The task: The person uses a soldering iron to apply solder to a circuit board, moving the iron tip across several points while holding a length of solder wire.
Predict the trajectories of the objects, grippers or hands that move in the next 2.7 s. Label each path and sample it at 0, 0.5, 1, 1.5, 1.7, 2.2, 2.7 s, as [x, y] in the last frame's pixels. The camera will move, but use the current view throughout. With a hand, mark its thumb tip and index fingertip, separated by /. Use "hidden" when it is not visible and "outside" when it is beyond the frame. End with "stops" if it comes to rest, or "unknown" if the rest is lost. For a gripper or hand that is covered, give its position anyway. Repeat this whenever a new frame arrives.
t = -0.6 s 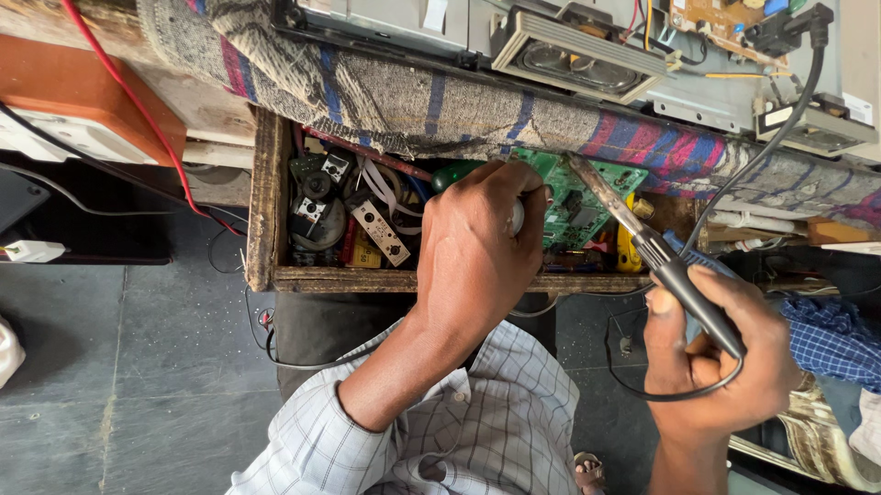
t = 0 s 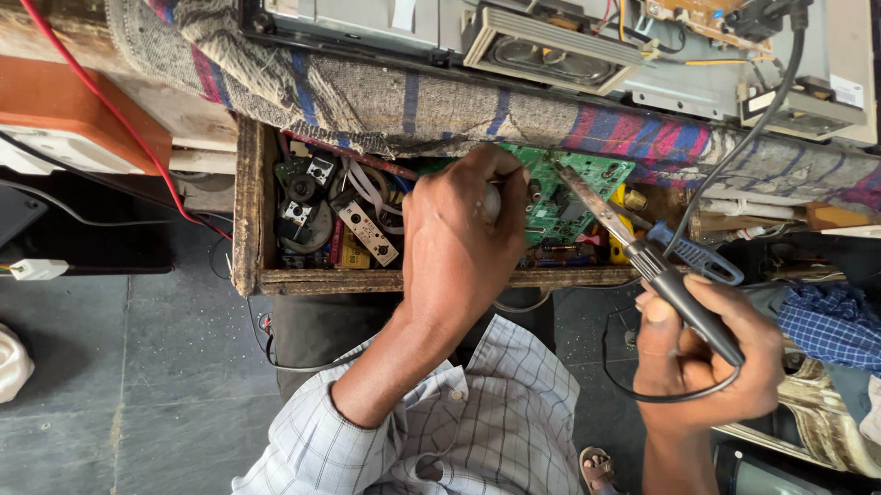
black-handled soldering iron: [650, 263] [639, 255] [630, 251] [651, 232] [644, 233] [662, 225] outside
left hand: [515, 174]/[513, 179] [517, 172]/[515, 177] [514, 171]/[516, 176] [514, 172]/[512, 179] [514, 172]/[508, 181] [514, 173]/[510, 184] [578, 194]/[574, 203]
right hand: [662, 303]/[708, 289] [651, 289]/[694, 275] [639, 281]/[691, 269] [657, 262]/[713, 251] [652, 273]/[709, 257] [676, 254]/[729, 232] outside

